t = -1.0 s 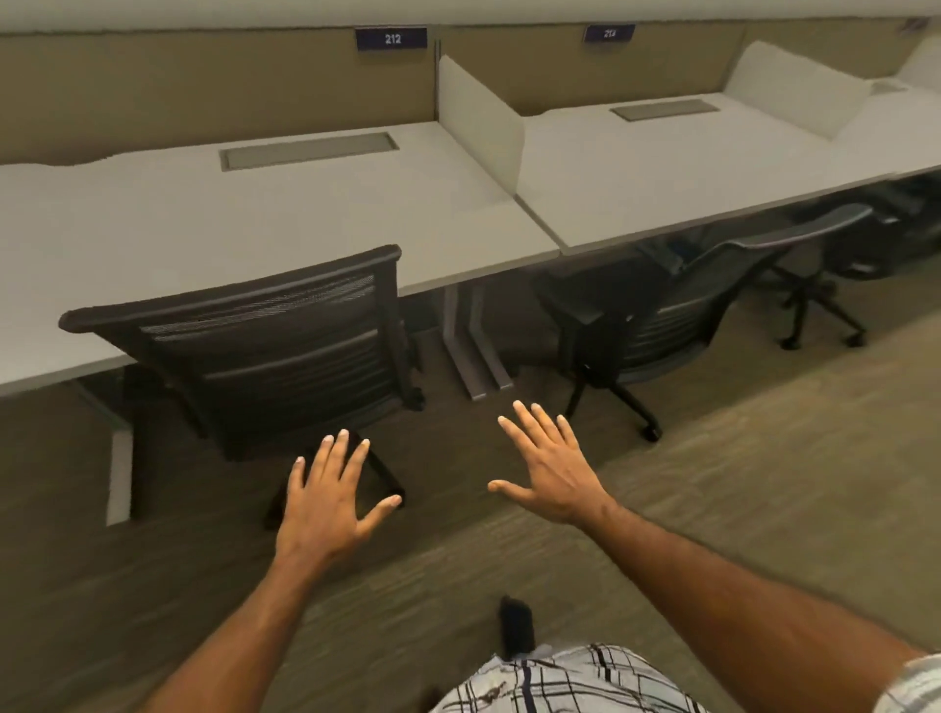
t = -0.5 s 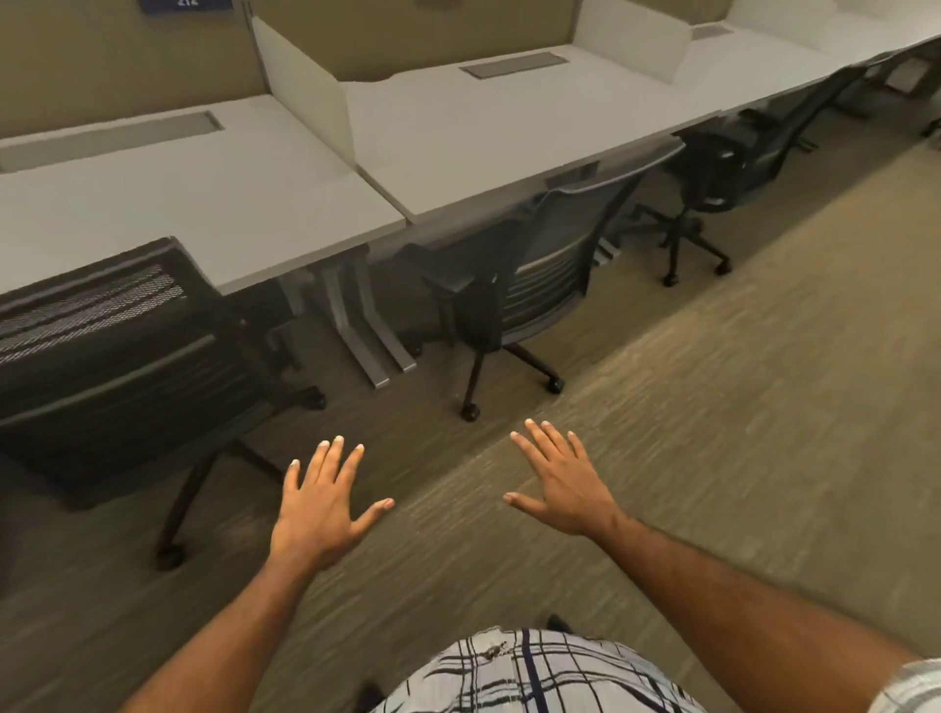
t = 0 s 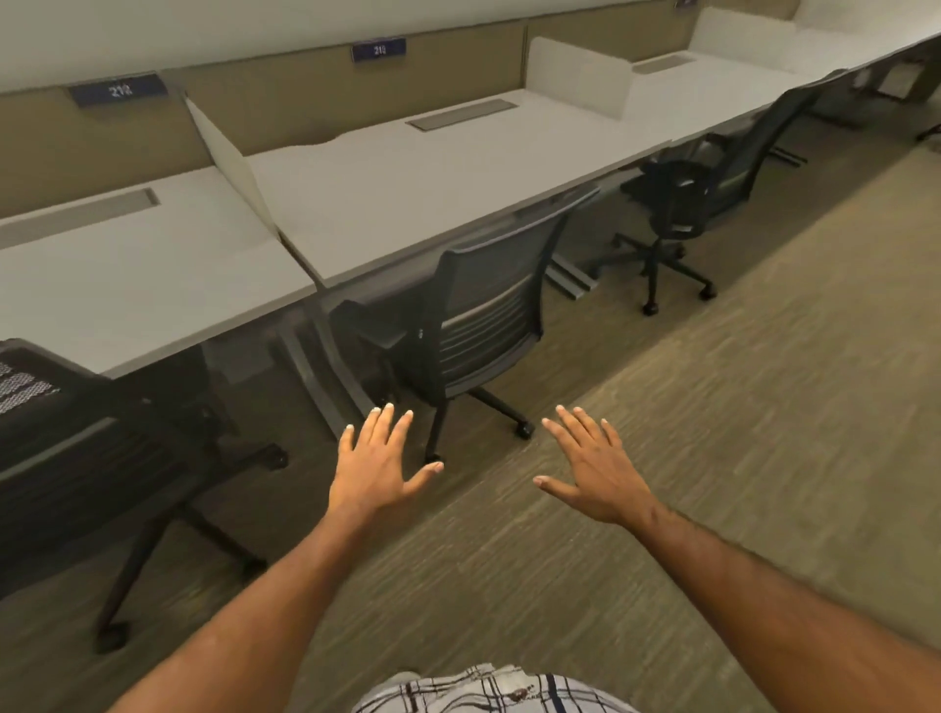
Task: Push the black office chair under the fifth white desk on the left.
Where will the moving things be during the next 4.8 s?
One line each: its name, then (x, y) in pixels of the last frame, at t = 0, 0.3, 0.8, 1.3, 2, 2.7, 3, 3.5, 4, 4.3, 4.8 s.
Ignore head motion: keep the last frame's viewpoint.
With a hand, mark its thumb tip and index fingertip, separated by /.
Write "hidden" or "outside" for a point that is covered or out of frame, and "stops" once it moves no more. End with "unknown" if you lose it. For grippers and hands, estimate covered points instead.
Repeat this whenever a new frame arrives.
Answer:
black office chair with ribbed mesh back: (473, 323) (473, 323) (473, 323) (482, 329) (502, 331) (510, 312) (517, 295) (514, 281) (515, 279) (475, 291) (475, 291)
left hand: (441, 447)/(406, 398) (452, 324)/(417, 283) (502, 219)/(472, 202) (528, 228)/(492, 239) (555, 223)/(519, 234) (537, 198)/(511, 207) (554, 179)/(523, 198) (559, 164)/(527, 186) (561, 168)/(528, 184) (570, 166)/(535, 169) (642, 208)/(600, 200)
right hand: (538, 464)/(552, 406) (576, 341)/(592, 293) (550, 216)/(559, 186) (545, 200)/(547, 206) (584, 194)/(600, 206) (575, 182)/(587, 196) (580, 162)/(586, 179) (576, 151)/(584, 164) (583, 148)/(589, 164) (596, 153)/(586, 152) (666, 206)/(654, 184)

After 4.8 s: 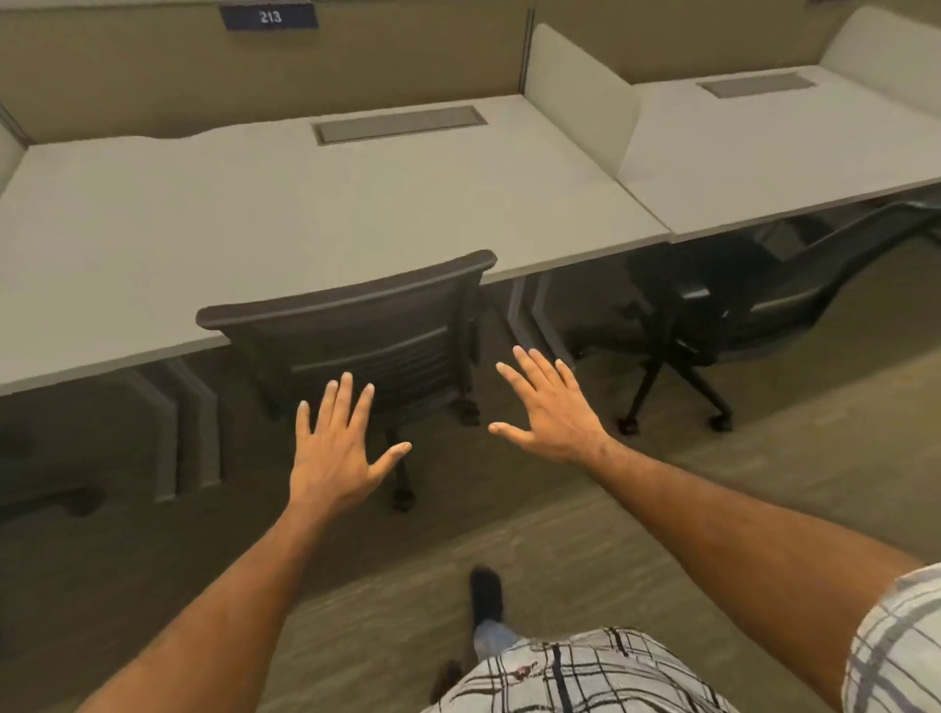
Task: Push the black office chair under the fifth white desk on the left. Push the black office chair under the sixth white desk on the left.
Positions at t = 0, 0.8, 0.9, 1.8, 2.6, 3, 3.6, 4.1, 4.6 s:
black office chair with gray back bar: (747, 297) (747, 297) (747, 297) (747, 297) (731, 306) (738, 313) (758, 306) (771, 286) (767, 272)
left hand: (409, 441)/(369, 386) (770, 529)/(702, 461) (825, 527)/(754, 459) outside/(917, 237) outside/(919, 206) outside/(934, 205) outside/(923, 182) outside/(940, 166) outside/(939, 154)
right hand: (494, 427)/(505, 367) (825, 547)/(830, 487) (880, 547)/(877, 488) outside outside outside outside outside outside

